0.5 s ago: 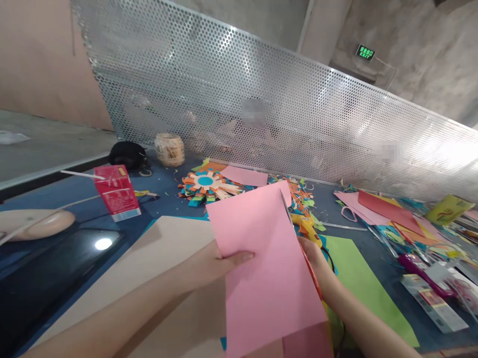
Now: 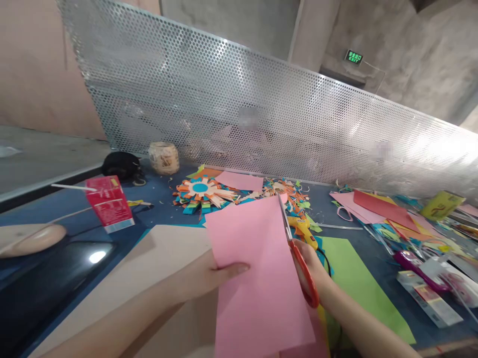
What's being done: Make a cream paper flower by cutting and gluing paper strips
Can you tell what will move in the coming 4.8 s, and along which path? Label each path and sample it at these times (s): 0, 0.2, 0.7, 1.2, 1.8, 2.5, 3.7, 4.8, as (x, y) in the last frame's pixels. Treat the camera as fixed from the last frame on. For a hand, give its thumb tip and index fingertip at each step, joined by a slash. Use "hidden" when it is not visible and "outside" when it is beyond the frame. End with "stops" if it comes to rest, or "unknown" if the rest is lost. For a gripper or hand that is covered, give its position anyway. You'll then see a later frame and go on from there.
pink paper sheet: (258, 278) (253, 280) (197, 208) (184, 281) stops
red-handled scissors: hidden (293, 249) (294, 252) (298, 257) (302, 264) (292, 248) (289, 251) (290, 257)
pink paper strip: hidden hidden (265, 233) (280, 235) (245, 234) (249, 223) (232, 210) (238, 214)
left hand: (247, 260)/(246, 252) (247, 262)/(248, 254) (195, 217)/(196, 226) (216, 229)/(209, 209) (244, 216)/(252, 214) (261, 245)/(261, 228) (234, 211)/(225, 215) (235, 213)/(229, 219)

